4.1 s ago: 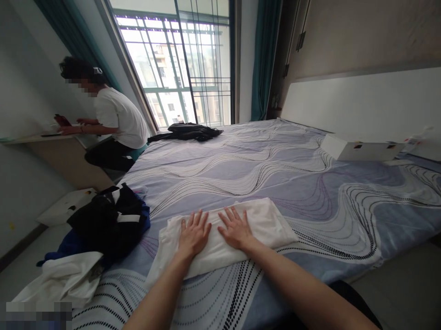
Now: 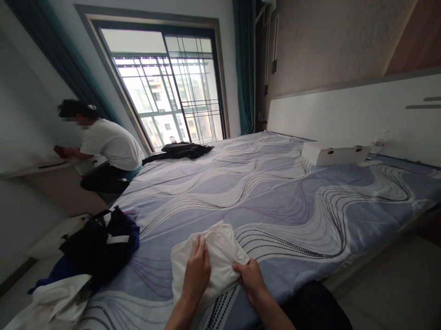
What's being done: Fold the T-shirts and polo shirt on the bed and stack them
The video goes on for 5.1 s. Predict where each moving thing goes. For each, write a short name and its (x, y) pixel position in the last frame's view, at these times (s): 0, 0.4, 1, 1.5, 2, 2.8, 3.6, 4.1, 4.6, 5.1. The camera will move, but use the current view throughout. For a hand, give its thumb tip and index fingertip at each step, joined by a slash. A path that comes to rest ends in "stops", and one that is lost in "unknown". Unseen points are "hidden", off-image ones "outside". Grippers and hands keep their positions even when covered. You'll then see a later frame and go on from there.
white T-shirt: (212, 261) (200, 269) (196, 277) (194, 278) (193, 281) (199, 286) (194, 281) (252, 230) (283, 213) (279, 215)
left hand: (205, 247)/(206, 236) (180, 263)/(181, 265) (195, 263)/(199, 245) (195, 262)/(198, 243) (191, 248)/(192, 233) (203, 267)/(200, 250) (176, 276)/(176, 278) (228, 209)/(232, 208) (270, 209)/(269, 202) (256, 209)/(251, 204)

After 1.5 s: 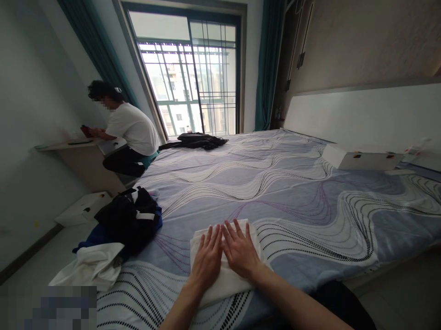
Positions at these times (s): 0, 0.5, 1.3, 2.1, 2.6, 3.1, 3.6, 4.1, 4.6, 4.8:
white T-shirt: (225, 258) (225, 260) (229, 266) (224, 261) (284, 221) (309, 211) (302, 212) (307, 213) (308, 215) (304, 214)
left hand: (217, 245)/(219, 228) (214, 232)/(215, 218) (225, 251)/(221, 235) (200, 255)/(198, 257) (254, 200)/(256, 200) (291, 205)/(289, 199) (276, 204)/(270, 199) (290, 211)/(291, 203) (294, 225)/(287, 209) (298, 229)/(285, 211)
right hand: (225, 243)/(224, 224) (227, 233)/(228, 218) (233, 247)/(235, 231) (241, 245)/(242, 239) (299, 227)/(297, 223) (310, 231)/(308, 231) (310, 209)/(314, 203) (289, 207)/(287, 199) (284, 204)/(284, 196) (274, 200)/(275, 193)

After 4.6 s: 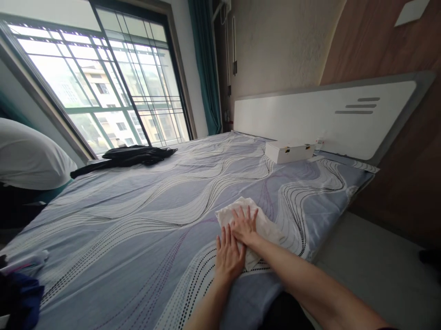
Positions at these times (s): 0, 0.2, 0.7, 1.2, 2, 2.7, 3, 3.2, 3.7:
black T-shirt with red print: (10, 298) (10, 298) (10, 298) (10, 298) (10, 298) outside (33, 283) (82, 311) (147, 320)
left hand: (240, 242)/(233, 224) (244, 246)/(232, 227) (246, 246)/(233, 227) (225, 286)/(226, 259) outside outside outside outside outside
right hand: (230, 219)/(231, 208) (221, 216)/(222, 207) (233, 212)/(235, 202) (235, 221)/(236, 211) outside outside outside outside (144, 315)/(143, 304)

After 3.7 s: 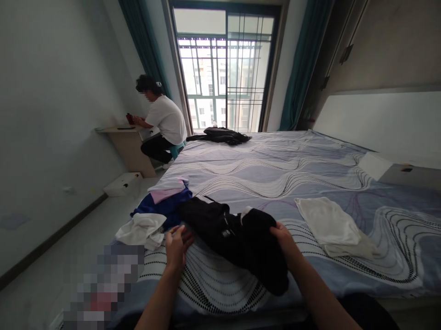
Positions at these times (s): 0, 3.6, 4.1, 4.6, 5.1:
black T-shirt with red print: (236, 238) hidden hidden (242, 265) (239, 226)

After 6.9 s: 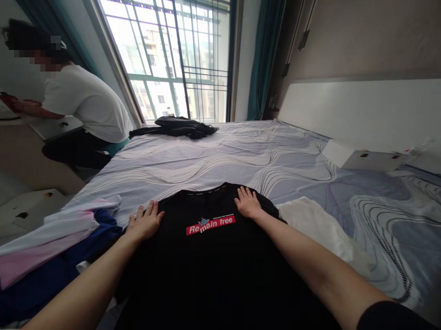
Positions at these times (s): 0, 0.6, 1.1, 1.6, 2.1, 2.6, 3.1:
white T-shirt: (320, 230) (317, 236) (342, 232) (347, 226) stops
black T-shirt with red print: (214, 266) (217, 271) (214, 275) (212, 277) (217, 283) (216, 281) (215, 271)
left hand: (162, 211)/(157, 202) (163, 239)/(155, 226) (165, 237)/(156, 225) (165, 237)/(156, 224) (165, 237)/(157, 224) (165, 237)/(157, 224) (162, 232)/(157, 223)
right hand: (236, 199)/(239, 189) (317, 212)/(332, 213) (347, 214)/(349, 213) unknown

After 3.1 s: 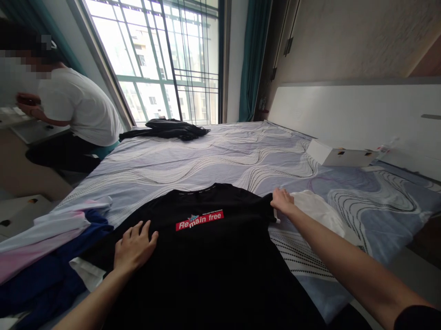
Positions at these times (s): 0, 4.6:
black T-shirt with red print: (203, 262) (207, 299)
left hand: (153, 229)/(148, 222) outside
right hand: (264, 200)/(267, 193) (299, 297)/(292, 278)

